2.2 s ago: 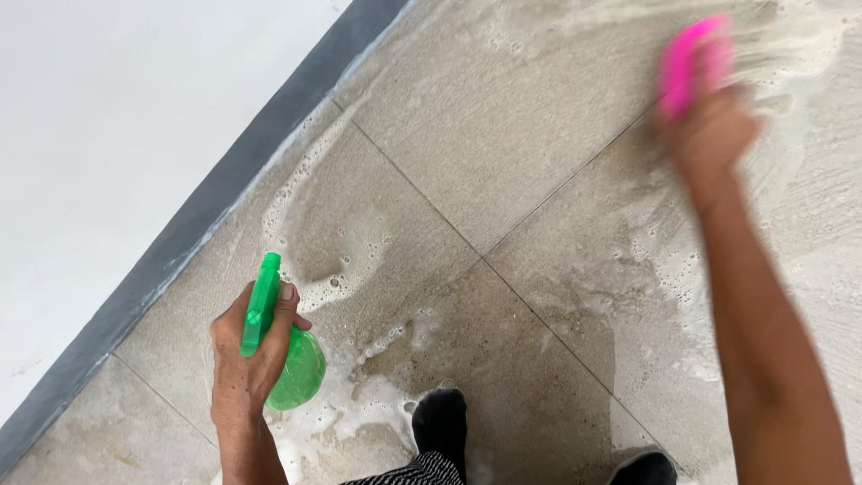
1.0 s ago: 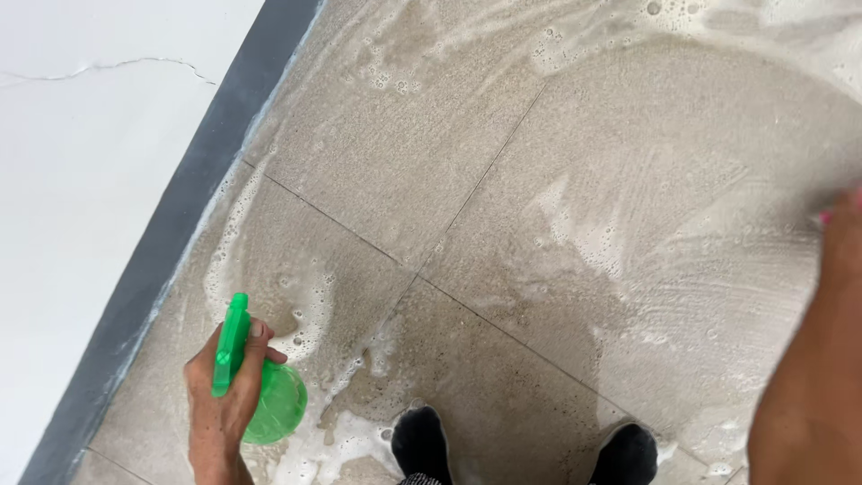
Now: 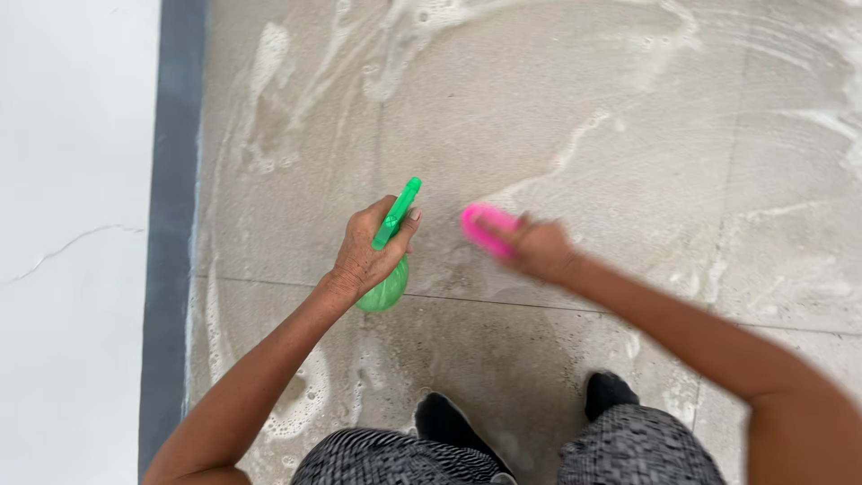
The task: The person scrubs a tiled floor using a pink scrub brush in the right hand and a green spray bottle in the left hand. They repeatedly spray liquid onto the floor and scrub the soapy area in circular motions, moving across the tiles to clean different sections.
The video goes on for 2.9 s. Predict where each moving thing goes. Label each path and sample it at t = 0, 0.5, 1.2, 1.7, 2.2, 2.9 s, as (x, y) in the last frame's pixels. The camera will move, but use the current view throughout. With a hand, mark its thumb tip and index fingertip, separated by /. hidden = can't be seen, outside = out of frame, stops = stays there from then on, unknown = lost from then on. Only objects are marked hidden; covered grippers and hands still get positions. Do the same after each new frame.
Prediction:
pink scrub brush: (490, 230) (780, 128) (735, 54) (705, 46) (703, 161) outside
green spray bottle: (388, 256) (540, 275) (604, 276) (544, 277) (566, 282) (646, 288)
left hand: (418, 215)/(407, 231) (573, 237)/(558, 251) (628, 243)/(610, 255) (556, 238)/(551, 250) (574, 235)/(565, 248) (671, 258)/(654, 265)
right hand: (505, 251)/(481, 219) (735, 158)/(784, 122) (710, 85)/(749, 39) (685, 72)/(720, 20) (685, 176)/(720, 142) (861, 337)/outside

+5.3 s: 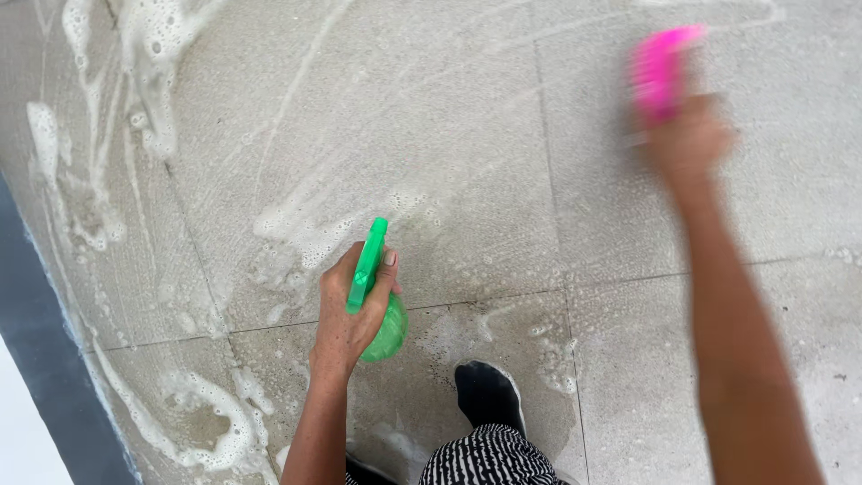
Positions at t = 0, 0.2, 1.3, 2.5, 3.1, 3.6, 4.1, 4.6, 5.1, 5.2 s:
pink scrub brush: (663, 71) (793, 76) (339, 269) (384, 244) (238, 382) (291, 447) (297, 435) (199, 378) (146, 281) (162, 401)
green spray bottle: (376, 299) (342, 316) (192, 410) (171, 483) outside outside outside outside outside outside
left hand: (394, 254)/(392, 264) (355, 270)/(355, 278) (192, 369)/(190, 377) (156, 463)/(172, 454) outside outside outside outside outside outside
right hand: (641, 103)/(685, 53) (754, 51)/outside (368, 283)/(349, 250) (381, 261)/(383, 228) (256, 385)/(239, 378) (302, 449)/(271, 435) (308, 396)/(292, 388) (203, 373)/(170, 361) (138, 294)/(147, 283) (178, 392)/(162, 387)

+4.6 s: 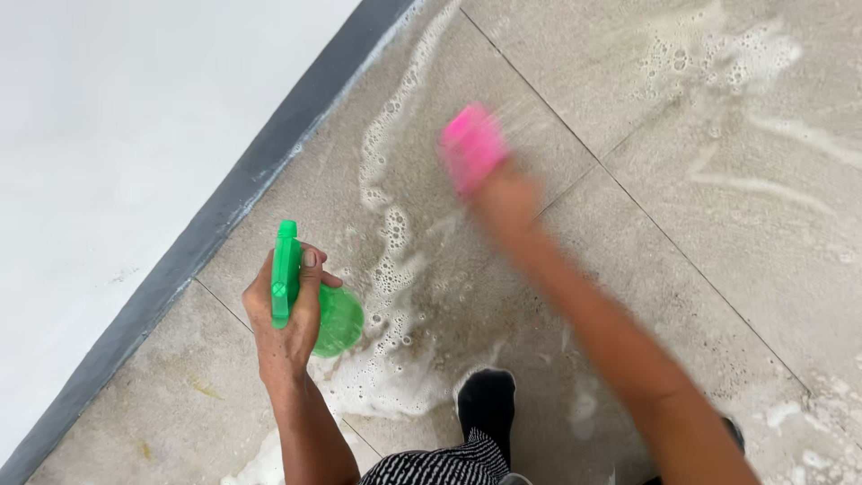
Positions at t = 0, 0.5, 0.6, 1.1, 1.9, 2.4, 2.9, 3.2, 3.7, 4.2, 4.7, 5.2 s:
pink scrub brush: (473, 148) (569, 5) (384, 112) outside (684, 66) (823, 54) (731, 154) outside outside (614, 145) (403, 281) (379, 180)
green spray bottle: (318, 302) (281, 312) (280, 312) (292, 303) (359, 293) (378, 283) (388, 280) (376, 293) (403, 294) (375, 295) (329, 310) (291, 324)
left hand: (314, 245)/(319, 254) (270, 261)/(278, 265) (264, 255)/(274, 262) (281, 250)/(289, 257) (370, 240)/(370, 247) (389, 234)/(388, 241) (399, 234)/(399, 242) (382, 240)/(381, 249) (410, 240)/(410, 249) (371, 244)/(376, 249) (314, 264)/(322, 269) (264, 275)/(276, 281)
right hand: (479, 147)/(482, 101) (538, 3)/(557, 6) (407, 123)/(405, 100) (531, 10)/(568, 10) (629, 111)/(658, 56) (751, 73)/(818, 14) (717, 182)/(751, 148) (807, 33)/outside (834, 108)/outside (625, 170)/(644, 122) (433, 279)/(409, 262) (410, 176)/(407, 148)

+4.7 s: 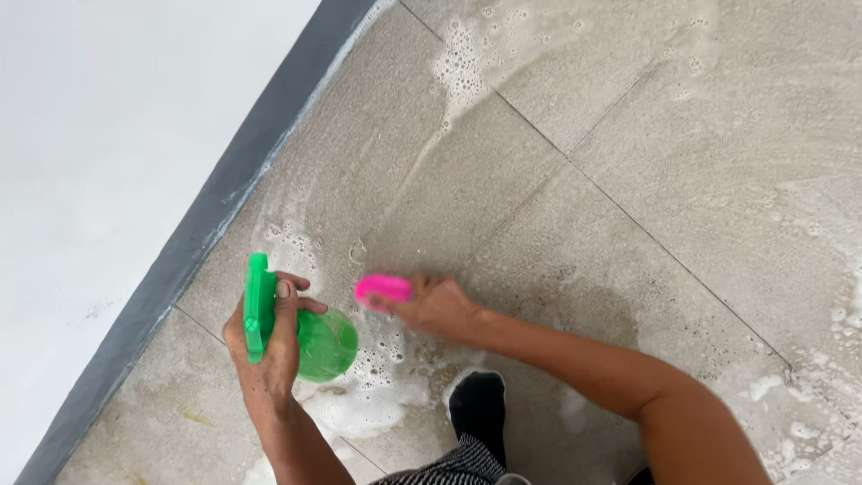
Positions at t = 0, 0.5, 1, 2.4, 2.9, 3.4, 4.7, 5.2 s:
pink scrub brush: (385, 292) (353, 194) outside hidden outside outside (449, 150) (399, 232)
green spray bottle: (304, 330) (268, 347) (245, 351) (335, 321) (402, 291) (364, 297) (389, 270) (347, 292)
left hand: (286, 286)/(296, 290) (236, 301)/(251, 305) (216, 306)/(233, 311) (324, 265)/(334, 274) (391, 241)/(394, 253) (363, 258)/(362, 269) (396, 219)/(399, 228) (356, 252)/(359, 257)
right hand: (415, 289)/(390, 274) (383, 188)/(378, 161) (455, 52)/outside outside outside outside (478, 154)/(457, 120) (423, 228)/(390, 203)

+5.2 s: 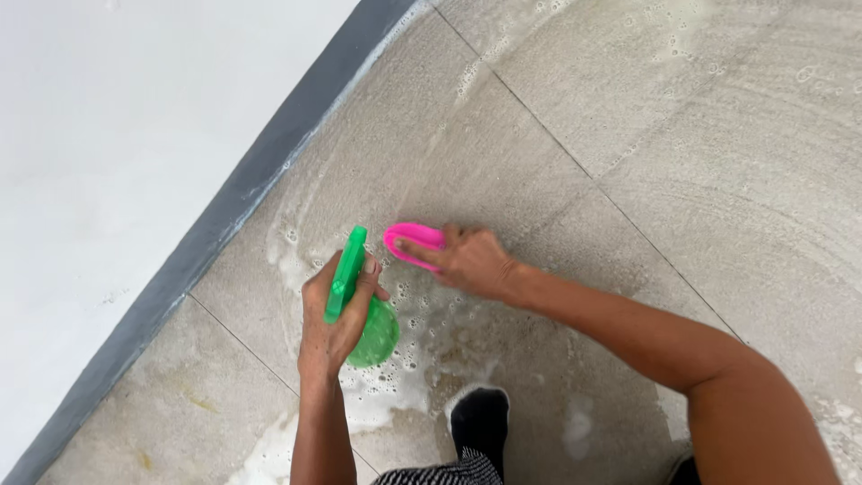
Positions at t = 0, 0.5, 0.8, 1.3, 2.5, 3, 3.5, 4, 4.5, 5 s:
pink scrub brush: (416, 245) (347, 224) (443, 56) (411, 219) (582, 196) (616, 160) (581, 244) (542, 215) (444, 210) (335, 153)
green spray bottle: (361, 309) (313, 337) (300, 342) (340, 323) (438, 326) (480, 324) (504, 317) (456, 329) (322, 354) (261, 373)
left hand: (373, 269)/(375, 273) (322, 289)/(327, 296) (309, 290)/(314, 296) (354, 279)/(357, 284) (476, 291)/(459, 298) (519, 290)/(505, 297) (541, 286)/(526, 296) (491, 289)/(479, 296) (333, 297)/(335, 305) (258, 322)/(265, 323)
right hand: (440, 243)/(410, 216) (371, 230)/(359, 216) (438, 103)/(437, 61) (436, 234)/(412, 208) (593, 216)/(612, 189) (633, 182)/(626, 143) (602, 230)/(589, 200) (569, 211)/(574, 181) (459, 244)/(444, 206) (347, 195)/(325, 156)

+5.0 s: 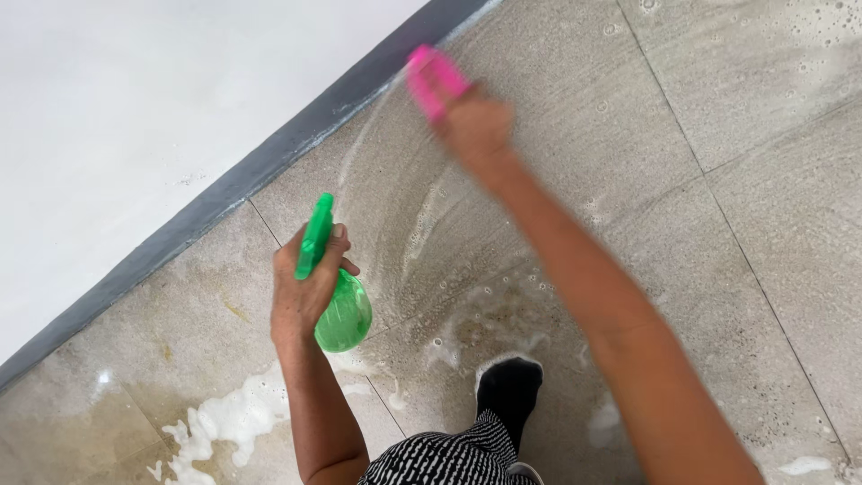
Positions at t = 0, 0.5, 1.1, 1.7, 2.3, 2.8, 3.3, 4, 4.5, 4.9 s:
pink scrub brush: (436, 84) (334, 184) (419, 110) (383, 257) (417, 297) (428, 292) (659, 53) (430, 157) (502, 34) (313, 176)
green spray bottle: (334, 284) (325, 276) (313, 287) (334, 285) (371, 270) (385, 266) (423, 253) (368, 261) (277, 314) (265, 327)
left hand: (343, 233)/(343, 237) (330, 216)/(332, 231) (313, 231)/(317, 244) (345, 229)/(347, 237) (389, 213)/(386, 224) (409, 217)/(403, 226) (454, 210)/(448, 223) (393, 204)/(394, 215) (275, 256)/(283, 269) (258, 272)/(267, 283)
right hand: (434, 131)/(426, 83) (351, 194)/(338, 174) (427, 138)/(451, 109) (400, 277)/(396, 266) (433, 301)/(411, 280) (441, 300)/(418, 275) (636, 107)/(665, 32) (449, 161)/(440, 137) (481, 77)/(493, 29) (333, 206)/(310, 175)

